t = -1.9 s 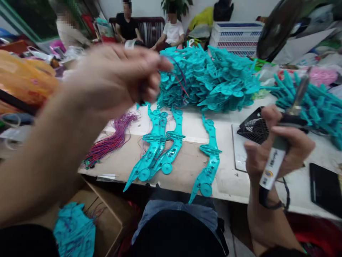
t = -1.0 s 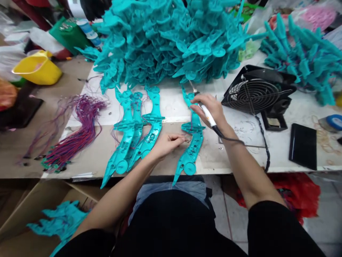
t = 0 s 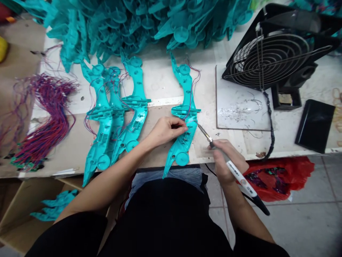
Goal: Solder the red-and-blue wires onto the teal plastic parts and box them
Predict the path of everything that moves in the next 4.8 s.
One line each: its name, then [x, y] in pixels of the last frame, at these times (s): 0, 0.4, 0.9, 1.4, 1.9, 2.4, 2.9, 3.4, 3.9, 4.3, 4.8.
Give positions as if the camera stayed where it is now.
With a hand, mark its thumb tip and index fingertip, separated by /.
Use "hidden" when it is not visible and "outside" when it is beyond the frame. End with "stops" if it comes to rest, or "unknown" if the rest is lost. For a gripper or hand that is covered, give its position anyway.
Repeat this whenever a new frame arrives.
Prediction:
soldering iron with white handle: [230, 164] [227, 169] [222, 173] [222, 174] [228, 170] [222, 176] [220, 178] [224, 177] [220, 144] [213, 142] [232, 162]
right hand: [214, 150]/[212, 140] [211, 154]/[208, 150] [207, 156]/[203, 154] [208, 155]/[203, 153] [213, 152]/[208, 148] [207, 158]/[202, 155] [206, 159]/[201, 156] [209, 158]/[204, 153] [202, 136]/[208, 123] [199, 131]/[201, 119] [226, 153]/[223, 138]

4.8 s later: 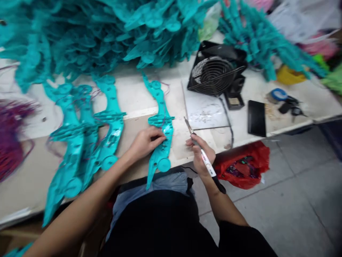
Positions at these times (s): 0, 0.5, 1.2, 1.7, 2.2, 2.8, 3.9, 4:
soldering iron with white handle: [202, 153] [303, 108] [305, 97] [237, 141] [236, 137] [239, 135] [200, 155] [199, 155]
red-and-blue wire pair: [164, 109] [170, 110] [166, 103] [165, 104] [165, 102] stops
left hand: [165, 137]/[166, 139] [167, 142]/[167, 142] [165, 129]/[167, 131] [166, 130]/[164, 132] [161, 127]/[160, 131] [166, 128]/[164, 132] stops
right hand: [196, 146]/[193, 135] [288, 102]/[309, 102] [305, 87]/[294, 86] [229, 126]/[226, 124] [227, 122]/[223, 120] [229, 121]/[225, 120] [188, 145]/[184, 140] [188, 145]/[183, 141]

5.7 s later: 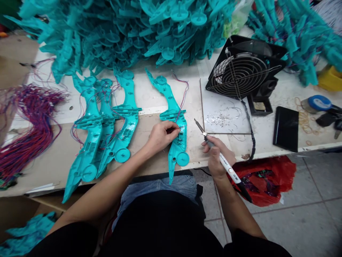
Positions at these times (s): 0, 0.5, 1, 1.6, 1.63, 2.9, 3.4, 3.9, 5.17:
soldering iron with white handle: [220, 156] [219, 160] [216, 171] [212, 171] [212, 170] [215, 173] [215, 173] [219, 172] [205, 148]
left hand: [178, 130]/[179, 131] [171, 130]/[173, 129] [174, 139]/[175, 141] [172, 140]/[173, 142] [172, 140]/[173, 142] [174, 139]/[175, 141] stops
right hand: [213, 146]/[206, 136] [211, 153]/[205, 140] [201, 157]/[196, 153] [198, 158]/[192, 153] [198, 158]/[192, 153] [200, 159]/[196, 155] [200, 159]/[195, 155] [205, 158]/[199, 154] [195, 140]/[196, 133]

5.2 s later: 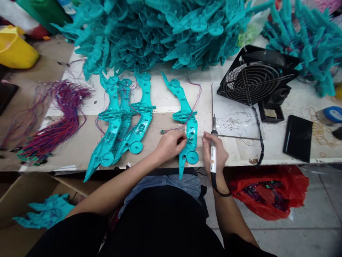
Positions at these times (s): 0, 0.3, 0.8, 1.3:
soldering iron with white handle: [214, 148] [198, 131] [164, 131] hidden
red-and-blue wire pair: [194, 106] [193, 102] [167, 103] hidden
curved teal plastic part: [185, 116] [184, 114] [145, 110] hidden
curved teal plastic part: [143, 109] [143, 109] [145, 108] [128, 111]
curved teal plastic part: [126, 114] [126, 114] [128, 108] [122, 100]
curved teal plastic part: [112, 116] [112, 116] [113, 111] [112, 108]
left hand: [185, 140]/[186, 140] [183, 138]/[180, 126] [138, 126]/[137, 120] [146, 118]/[140, 113]
right hand: [205, 140]/[206, 134] [189, 127]/[196, 118] [151, 129]/[161, 117] unknown

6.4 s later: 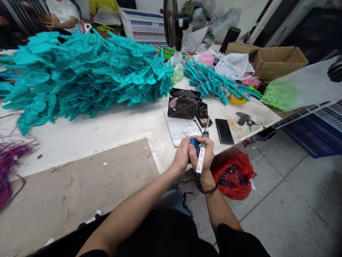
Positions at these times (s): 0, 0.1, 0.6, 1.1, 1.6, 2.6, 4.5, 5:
soldering iron with white handle: [203, 151] [202, 151] [204, 153] [222, 133] [222, 138] [213, 146] [49, 32] [89, 18]
small round metal tin: [193, 146] [192, 147] [193, 152] [186, 152] [190, 156] [205, 133] stops
round blue tin lid: [195, 144] [194, 145] [195, 148] [217, 128] [214, 135] hidden hidden hidden
bunch of teal plastic parts: hidden hidden hidden hidden hidden hidden [15, 18] [66, 16]
left hand: [189, 134]/[196, 138] [188, 135]/[196, 140] [186, 138]/[195, 144] [186, 146]/[186, 142] [198, 164]/[191, 144] [178, 156]/[175, 145] [34, 28]/[24, 24] [63, 12]/[58, 10]
right hand: [189, 146]/[199, 139] [188, 147]/[197, 139] [193, 149]/[202, 144] [213, 129]/[220, 125] [211, 135]/[219, 130] [207, 142]/[206, 141] [40, 32]/[24, 18] [79, 19]/[75, 7]

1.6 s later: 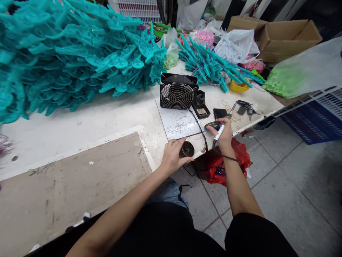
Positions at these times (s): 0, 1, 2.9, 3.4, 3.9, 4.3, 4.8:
soldering iron with white handle: [221, 129] [211, 139] outside outside outside [59, 143] [143, 181]
small round metal tin: [186, 150] [202, 125] stops
round blue tin lid: [212, 126] hidden hidden hidden hidden hidden [185, 140]
bunch of teal plastic parts: hidden hidden outside outside outside hidden [90, 154]
left hand: [194, 158]/[186, 137] [172, 151]/[169, 139] outside outside unknown
right hand: [209, 126]/[218, 120] [204, 135]/[203, 134] outside outside outside outside/[7, 52] [128, 175]/[139, 168]

